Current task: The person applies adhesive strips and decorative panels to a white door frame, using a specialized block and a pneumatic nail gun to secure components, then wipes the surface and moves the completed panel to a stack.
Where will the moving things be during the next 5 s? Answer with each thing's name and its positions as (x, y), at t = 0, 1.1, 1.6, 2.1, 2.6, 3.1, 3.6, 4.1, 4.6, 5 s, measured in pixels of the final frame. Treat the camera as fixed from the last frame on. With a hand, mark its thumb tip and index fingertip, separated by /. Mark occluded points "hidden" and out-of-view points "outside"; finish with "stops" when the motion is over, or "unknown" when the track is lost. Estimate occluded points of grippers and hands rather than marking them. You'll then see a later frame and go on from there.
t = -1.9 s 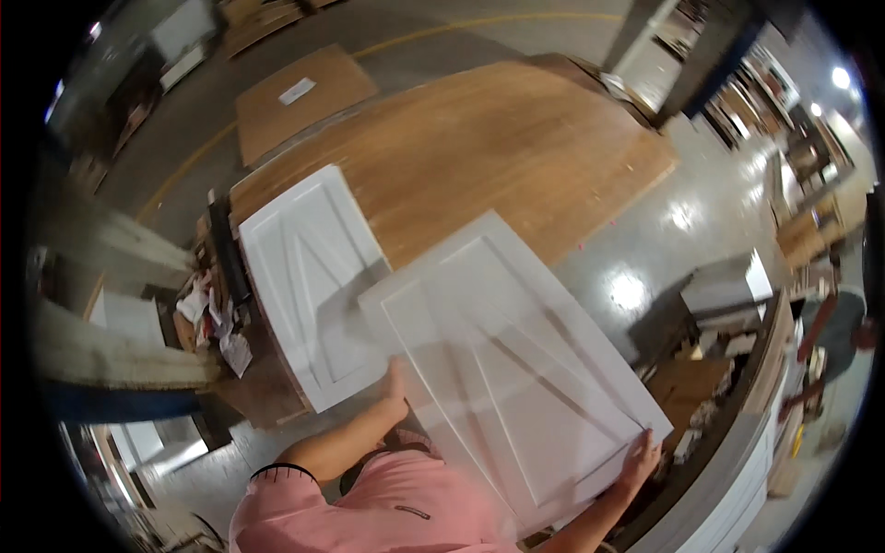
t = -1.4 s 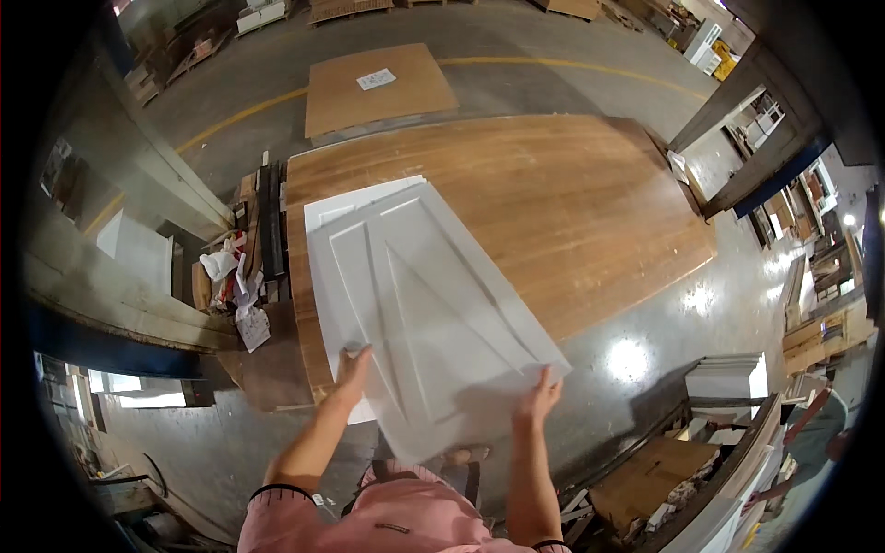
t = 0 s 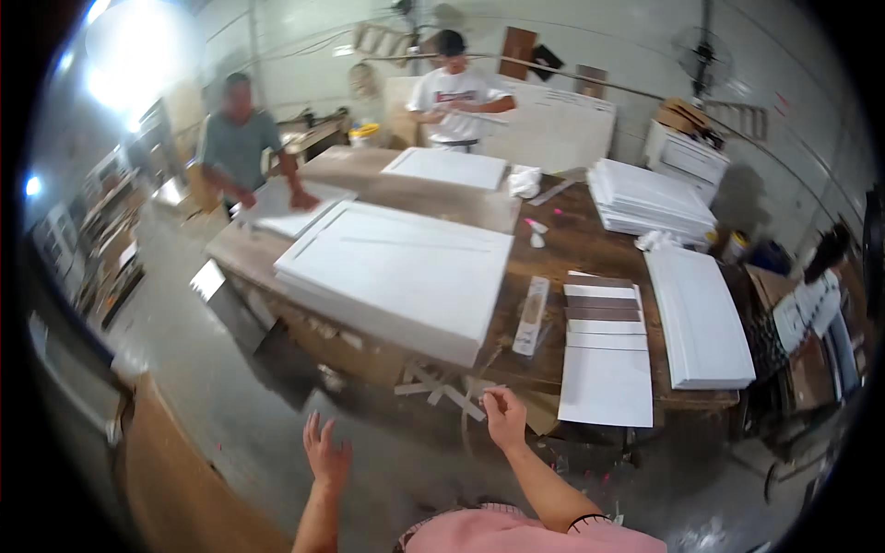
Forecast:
white door panel with diagonal trim: (397, 263) (426, 211) (433, 199) (427, 288) (406, 281) stops
flat spacer block with wooden handle: (531, 315) (531, 315) (531, 315) (531, 315) (526, 300) (529, 317) (481, 293) (477, 279) stops
right hand: (486, 398)/(484, 394) (480, 223)/(499, 216) (500, 224)/(501, 230) (492, 280)/(505, 291) (510, 311)/(518, 313) (535, 322)/(546, 316) (481, 288)/(490, 274) (482, 276)/(493, 263) (623, 362)/(634, 363) (631, 353)/(638, 359)

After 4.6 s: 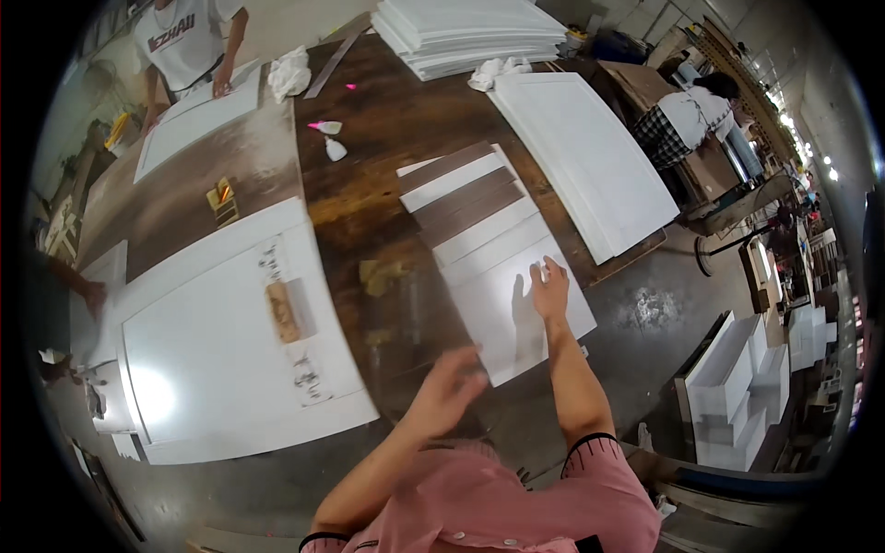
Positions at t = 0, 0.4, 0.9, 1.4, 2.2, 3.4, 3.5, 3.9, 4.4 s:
narrow white trim strip: (491, 254) (487, 247) (531, 325) (365, 394) (257, 353) (267, 334) stops
left hand: (474, 378)/(470, 350) (448, 294)/(430, 292) (467, 372)/(470, 371) (374, 447)/(368, 407) (267, 377)/(239, 358) (280, 340)/(252, 328) (280, 341)/(254, 330) (281, 353)/(258, 332) (289, 358)/(273, 324)
right hand: (532, 265)/(544, 256) (533, 244)/(543, 243) (595, 255)/(557, 236) (410, 242)/(324, 245) (281, 330)/(276, 285) (280, 320)/(279, 277) (279, 321)/(280, 277) (279, 319)/(284, 273) (296, 315)/(315, 264)

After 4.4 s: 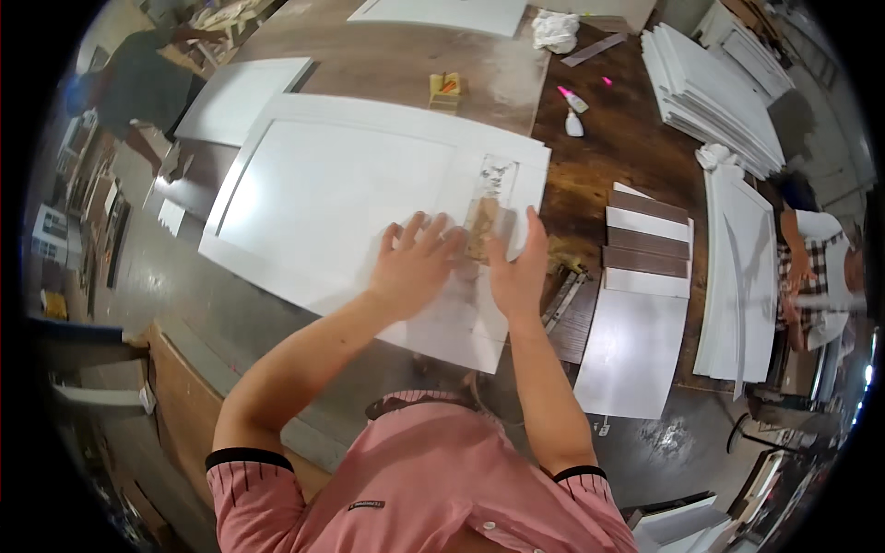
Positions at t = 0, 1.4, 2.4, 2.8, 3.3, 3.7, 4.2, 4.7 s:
yellow pneumatic nail gun: (561, 276) (566, 259) (565, 193) (574, 201) (550, 160) (509, 160) (493, 157) (495, 197)
left hand: (445, 266)/(454, 229) (449, 201)/(453, 154) (437, 207)/(446, 155) (433, 208)/(446, 154) (428, 214)/(438, 160) (444, 224)/(454, 162) unknown
right hand: (489, 238)/(531, 209) (547, 263)/(593, 252) (520, 147)/(530, 153) (533, 156)/(543, 163) (496, 138)/(499, 158) (497, 143)/(501, 149) (485, 144)/(489, 152) (486, 191)/(490, 156)

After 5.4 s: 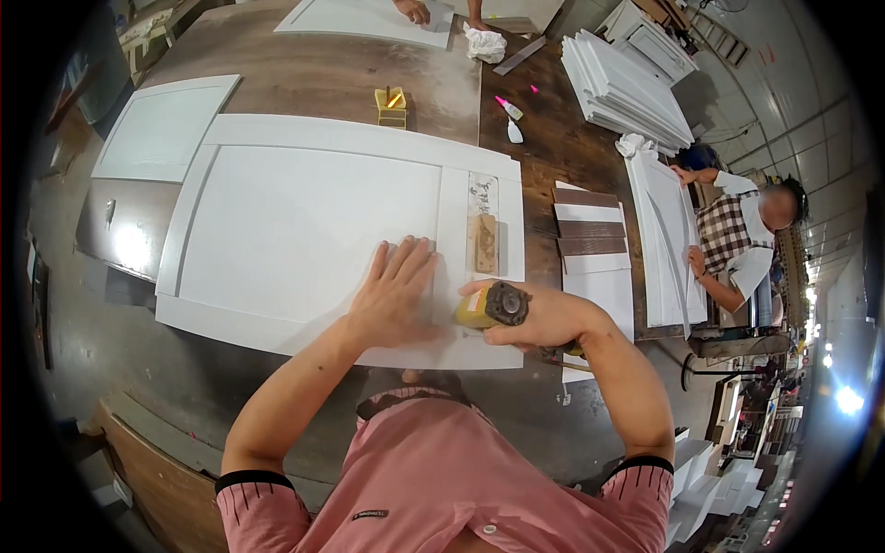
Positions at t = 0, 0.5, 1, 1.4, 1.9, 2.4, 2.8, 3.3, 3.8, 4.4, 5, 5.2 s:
white door panel with diagonal trim: (339, 238) (339, 238) (339, 238) (339, 238) (339, 238) (339, 238) (398, 155) (357, 116) (520, 261) (425, 544) outside outside
flat spacer block with wooden handle: (484, 245) (484, 245) (477, 281) (472, 307) (580, 225) (557, 280) (557, 309) stops
yellow pneumatic nail gun: (503, 308) (523, 293) hidden hidden hidden hidden (517, 277) stops
left hand: (437, 331)/(430, 253) (430, 328)/(423, 252) (432, 314)/(427, 249) (432, 311)/(426, 249) (418, 303)/(417, 249) (339, 342)/(343, 309) unknown
right hand: (487, 341)/(466, 295) (512, 307)/(500, 260) (496, 238)/(519, 230) (457, 246)/(470, 205) (548, 222)/(567, 189) (530, 281)/(545, 258) (510, 232)/(534, 203) (580, 275)/(571, 253) (694, 345)/(682, 333) (409, 493)/(391, 459) outside outside

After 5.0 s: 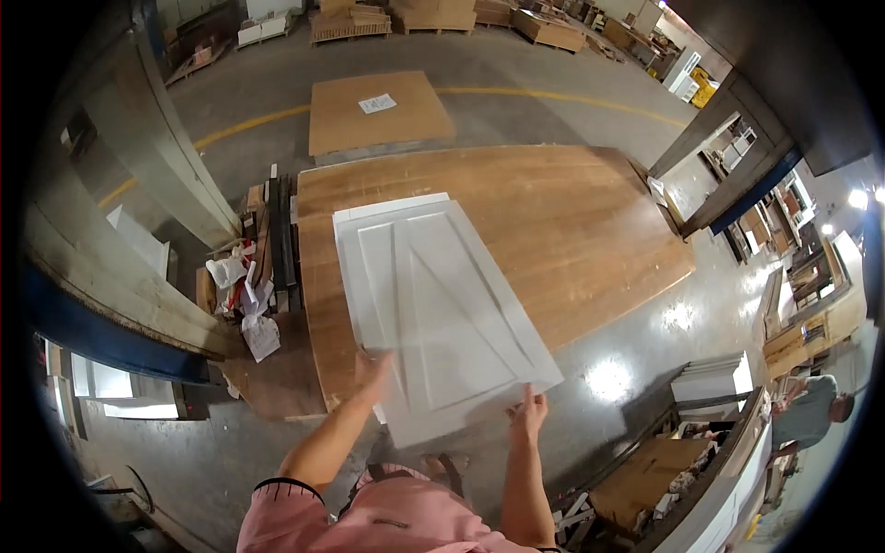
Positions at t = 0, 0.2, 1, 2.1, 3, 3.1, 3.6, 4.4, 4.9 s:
white door panel with diagonal trim: (436, 318) (427, 308) (474, 326) hidden hidden hidden hidden hidden hidden
left hand: (395, 347)/(376, 343) (377, 349)/(349, 335) (497, 408)/(501, 389) (738, 542)/(750, 544) (728, 503)/(736, 500) (719, 513)/(728, 515) outside outside outside
right hand: (535, 387)/(529, 394) (500, 397)/(497, 403) outside unknown

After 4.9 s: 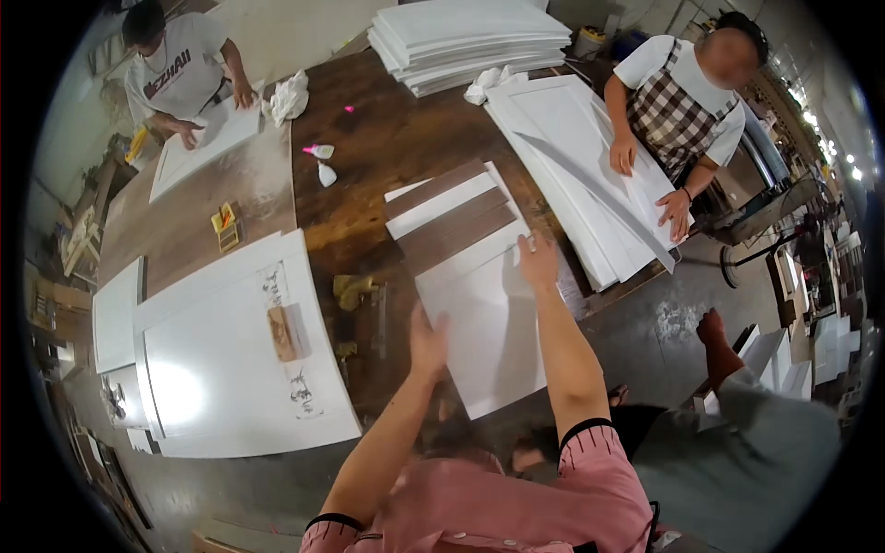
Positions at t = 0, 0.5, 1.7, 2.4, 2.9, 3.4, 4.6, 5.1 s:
narrow white trim strip: (473, 259) (497, 310) (248, 373) (264, 356) (265, 343) stops
yellow pneumatic nail gun: (358, 301) (358, 301) (358, 301) (358, 301) (358, 301) (388, 297) (272, 273) (286, 369)
left hand: (443, 316)/(428, 303) (435, 352)/(437, 348) (272, 385)/(252, 368) (284, 356)/(261, 337) (290, 367)/(277, 338) (276, 337)/(269, 286) (277, 335)/(255, 283) (295, 401)/(267, 351)
right hand: (520, 239)/(535, 232) (566, 268)/(551, 266) (288, 335)/(282, 308) (285, 329)/(281, 308) (296, 317)/(305, 282) (354, 309)/(358, 288) (247, 273)/(263, 272) (275, 379)/(269, 338)

